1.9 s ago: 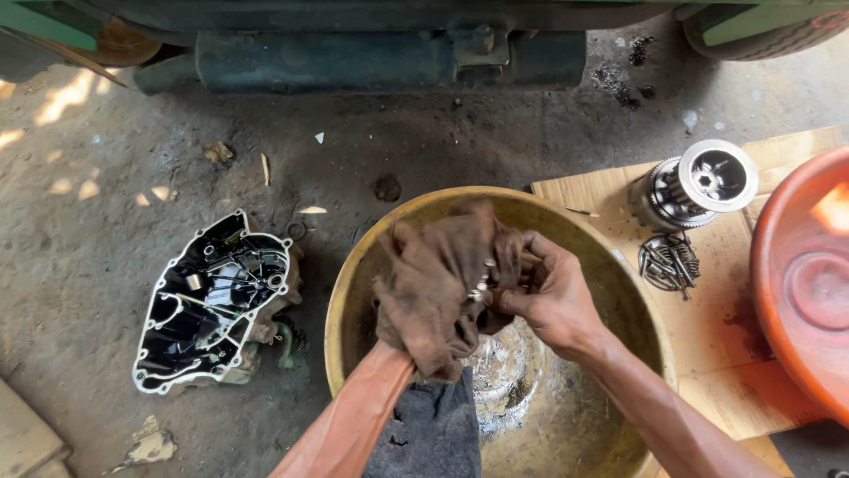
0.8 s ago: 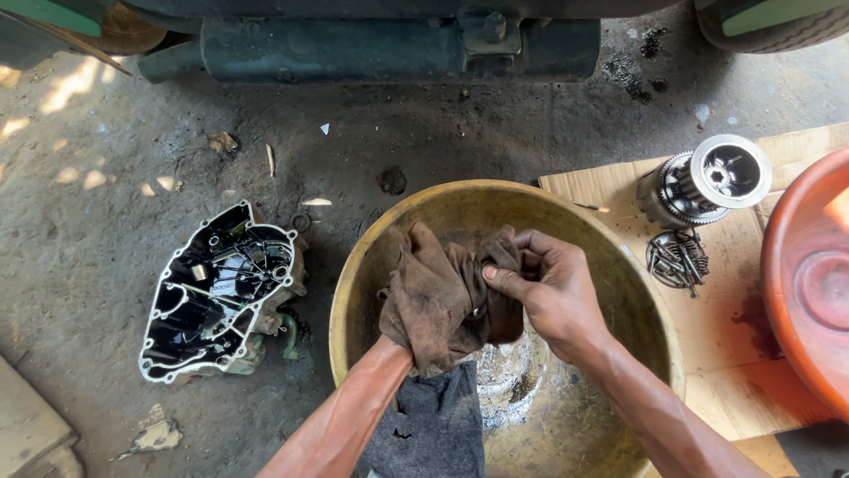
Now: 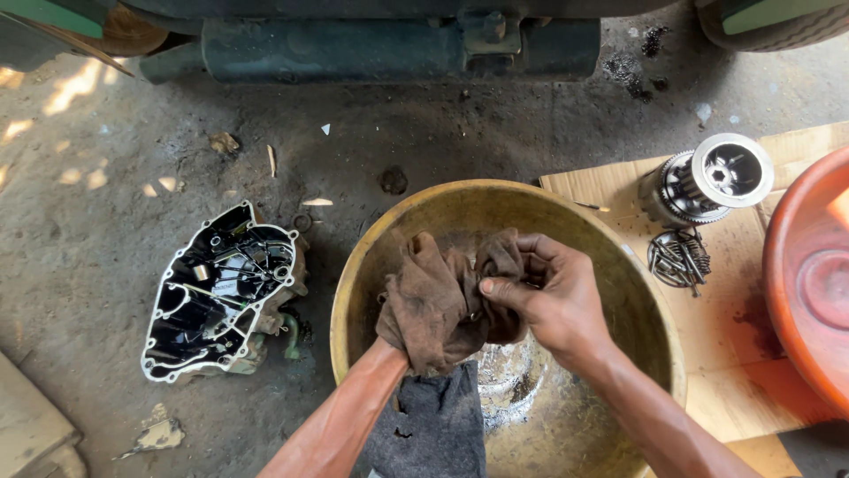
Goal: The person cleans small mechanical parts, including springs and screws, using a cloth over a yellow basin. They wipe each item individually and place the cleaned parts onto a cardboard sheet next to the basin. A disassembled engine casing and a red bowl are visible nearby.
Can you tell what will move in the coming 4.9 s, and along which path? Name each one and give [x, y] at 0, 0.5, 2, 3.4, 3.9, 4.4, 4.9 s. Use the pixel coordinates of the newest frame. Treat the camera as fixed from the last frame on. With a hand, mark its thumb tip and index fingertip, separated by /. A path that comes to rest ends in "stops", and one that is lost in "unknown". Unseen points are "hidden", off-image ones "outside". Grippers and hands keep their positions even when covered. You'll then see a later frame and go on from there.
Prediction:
brown cloth: [443, 300] [439, 300] [430, 297] [441, 300] [450, 304] [436, 301] [424, 300]
handful of small screws: hidden [457, 289] [467, 296] [473, 299] [470, 298] [467, 296] [462, 290]
left hand: [477, 304]/[458, 264] [478, 309]/[467, 261] [484, 332]/[481, 253] [472, 312]/[465, 282] [478, 304]/[471, 277] [495, 298]/[488, 260] [478, 312]/[468, 254]
right hand: [486, 284]/[491, 255] [511, 291]/[509, 260] [490, 282]/[487, 258] [492, 277]/[498, 277] [500, 258]/[499, 279] [502, 285]/[496, 288] [502, 275]/[502, 272]

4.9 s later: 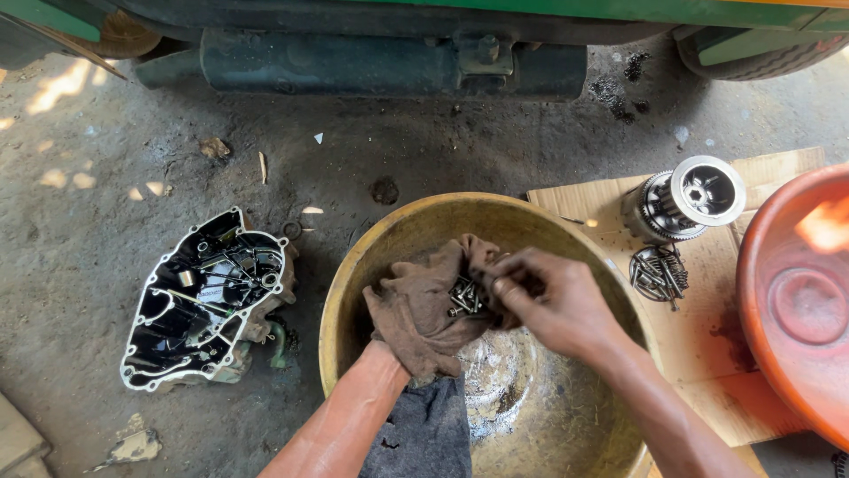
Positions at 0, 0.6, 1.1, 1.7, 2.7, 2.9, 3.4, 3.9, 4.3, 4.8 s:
brown cloth: [427, 307] [433, 305] [445, 307] [445, 306] [439, 310] [439, 291] [443, 303] [444, 317] [432, 301] [431, 308]
handful of small screws: [464, 297] [470, 299] [467, 308] [478, 299] hidden hidden hidden hidden [476, 280] [457, 299]
left hand: [479, 320]/[471, 263] [496, 348]/[480, 253] [470, 350]/[462, 272] [465, 309]/[460, 263] [460, 289]/[454, 285] [464, 297]/[458, 293] [474, 294]/[466, 286] [473, 295]/[465, 286] [441, 313]/[442, 276] [498, 316]/[484, 251]
right hand: [504, 285]/[503, 281] [489, 308]/[488, 290] [510, 275]/[501, 280] [519, 287]/[506, 275] [499, 296]/[498, 286] [498, 283]/[497, 285] [502, 292]/[499, 292] [507, 300]/[503, 298] [513, 291]/[511, 279] [511, 275]/[507, 264]

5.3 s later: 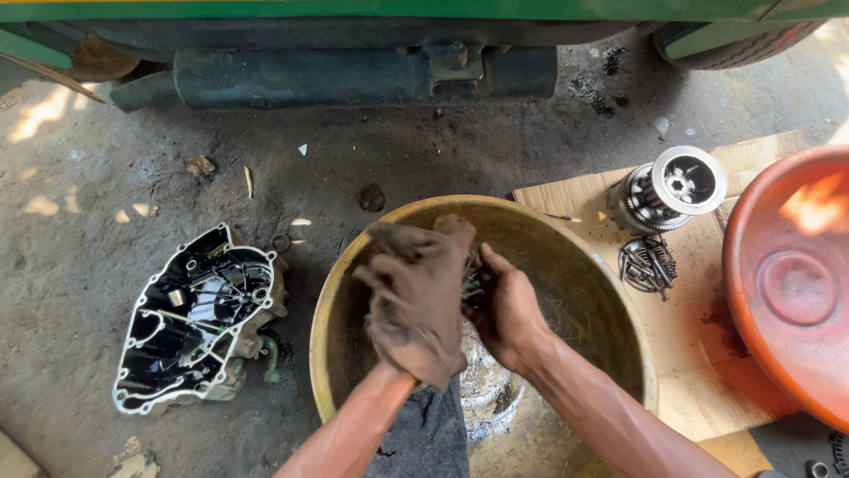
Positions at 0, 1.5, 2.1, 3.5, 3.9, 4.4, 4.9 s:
brown cloth: [418, 299] [418, 291] [387, 274] [399, 280] [433, 277] [453, 265] [457, 246]
dark grey rag: [423, 433] [423, 433] [405, 450] [645, 200] [699, 330] stops
left hand: [482, 314]/[469, 260] [475, 298]/[492, 240] [442, 276]/[458, 235] [427, 275]/[429, 251] [476, 287]/[479, 268] [471, 267]/[458, 265] [425, 261]/[419, 250]
right hand: [484, 253]/[455, 260] [654, 249]/[650, 240] [464, 431]/[427, 422] [665, 206]/[648, 189] [581, 265]/[572, 202] [502, 296]/[467, 247] [527, 214]/[509, 216]

